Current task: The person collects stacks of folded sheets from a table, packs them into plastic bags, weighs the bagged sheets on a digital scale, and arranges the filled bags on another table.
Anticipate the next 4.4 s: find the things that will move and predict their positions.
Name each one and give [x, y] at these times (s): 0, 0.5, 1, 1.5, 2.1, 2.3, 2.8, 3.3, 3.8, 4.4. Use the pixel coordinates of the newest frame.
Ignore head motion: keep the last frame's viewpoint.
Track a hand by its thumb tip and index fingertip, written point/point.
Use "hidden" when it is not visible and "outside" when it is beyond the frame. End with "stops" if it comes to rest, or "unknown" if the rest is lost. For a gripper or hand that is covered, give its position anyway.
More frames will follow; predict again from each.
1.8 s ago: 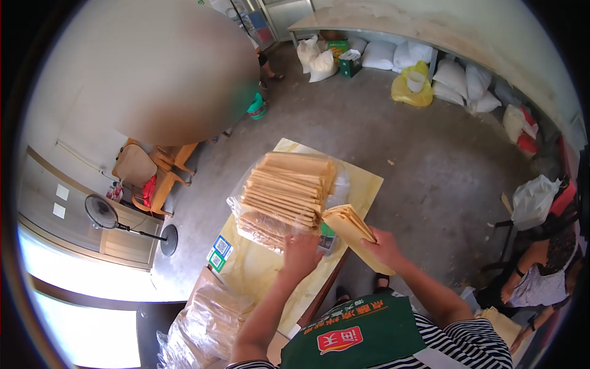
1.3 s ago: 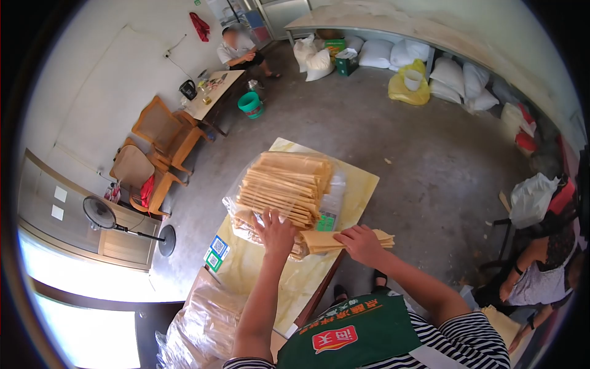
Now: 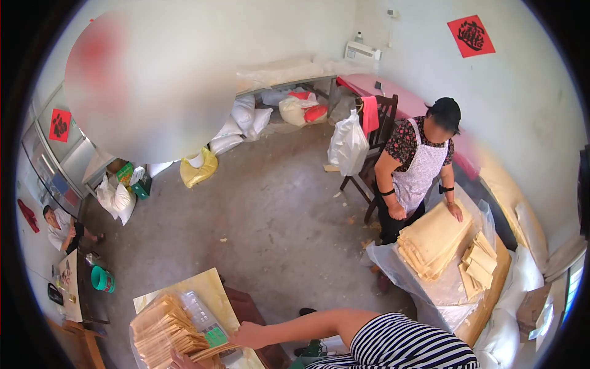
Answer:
small bundle of folded sheets: [218, 350] [203, 360] [190, 366] hidden hidden hidden hidden hidden hidden hidden
clear bag filled with folded sheets: [168, 334] [161, 348] [157, 356] [158, 354] [163, 352] [162, 355] outside outside outside outside
left hand: [191, 358]/[180, 349] [183, 368]/[174, 359] outside/[174, 365] outside outside outside unknown
right hand: [242, 347]/[231, 341] [242, 350]/[220, 350] [204, 365]/[196, 361] outside/[194, 367] [189, 312]/[192, 308] [180, 305]/[182, 307] [136, 368]/outside outside outside outside

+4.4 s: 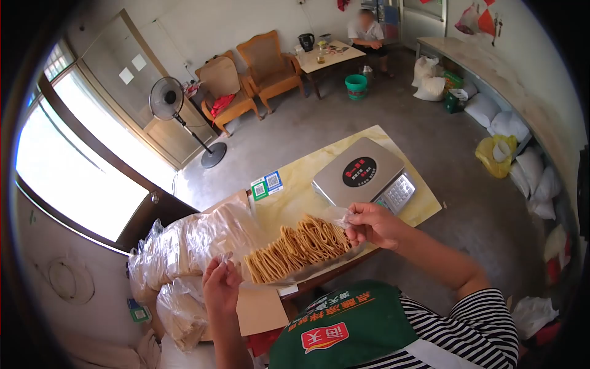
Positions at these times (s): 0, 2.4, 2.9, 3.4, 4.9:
clear bag filled with folded sheets: [297, 250] hidden [326, 263] [312, 246] [293, 249]

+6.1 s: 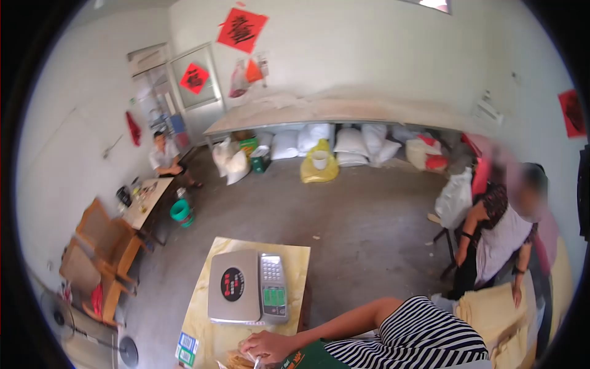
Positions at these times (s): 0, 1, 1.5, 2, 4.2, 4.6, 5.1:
clear bag filled with folded sheets: [243, 360] hidden hidden hidden [243, 358] outside [268, 362]

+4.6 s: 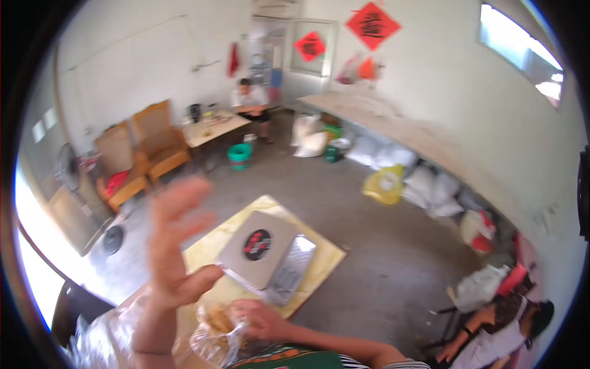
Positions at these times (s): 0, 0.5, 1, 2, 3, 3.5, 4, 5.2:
clear bag filled with folded sheets: [219, 332] [238, 331] [225, 322] [229, 329] stops
empty clear plastic bag: hidden outside outside outside outside [151, 365] outside outside
left hand: [226, 272]/[209, 214] outside/[193, 342] [201, 335]/[183, 327] [161, 350]/[147, 354] outside outside outside outside
right hand: [247, 329]/[242, 315] [268, 332]/[252, 302] [242, 317]/[237, 304] [161, 317]/[162, 308] [147, 330]/[148, 323] [145, 347]/[137, 339] unknown

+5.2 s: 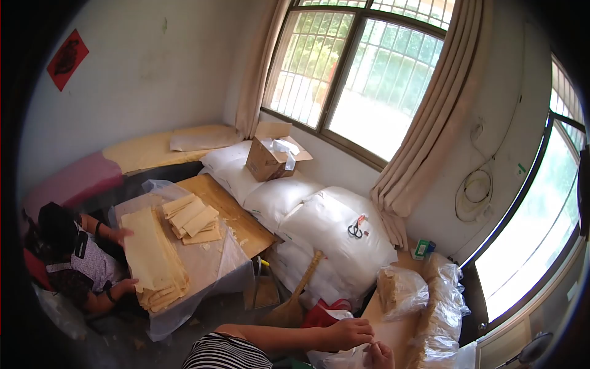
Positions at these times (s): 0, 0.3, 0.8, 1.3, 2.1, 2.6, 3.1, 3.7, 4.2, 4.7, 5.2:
empty clear plastic bag: [343, 357] [334, 347] [352, 334] [388, 364] outside outside outside outside outside outside outside
left hand: [363, 344]/[368, 341] [365, 332]/[369, 329] [371, 334]/[368, 335] [368, 332]/[367, 333] outside outside outside outside outside outside outside
right hand: [371, 345]/[367, 350] [367, 339]/[362, 343] [365, 338]/[369, 338] outside outside unknown

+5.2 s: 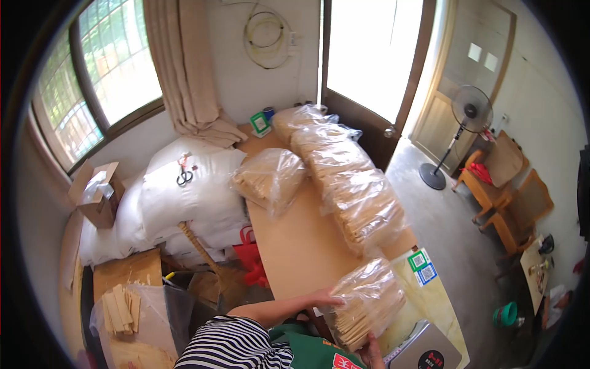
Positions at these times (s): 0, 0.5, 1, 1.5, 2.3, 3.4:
clear bag filled with folded sheets: [365, 303] [322, 292] [278, 239] [279, 207] [248, 169] [224, 194]
empty clear plastic bag: [370, 294] [323, 284] [273, 224] [277, 194] [247, 160] [224, 188]
smaller clear bag of folded sheets: [269, 178] [269, 178] [269, 178] [272, 177] [258, 151] [258, 151]
left hand: [342, 303]/[347, 288] [300, 280]/[300, 272] [259, 242]/[263, 234] [249, 180]/[236, 185] [227, 198]/[225, 196] [188, 327]/[187, 325]
right hand: [369, 334]/[364, 329] [321, 323]/[318, 319] [279, 269]/[283, 270] [288, 235]/[295, 235] [264, 182]/[265, 186] [207, 295]/[210, 295]

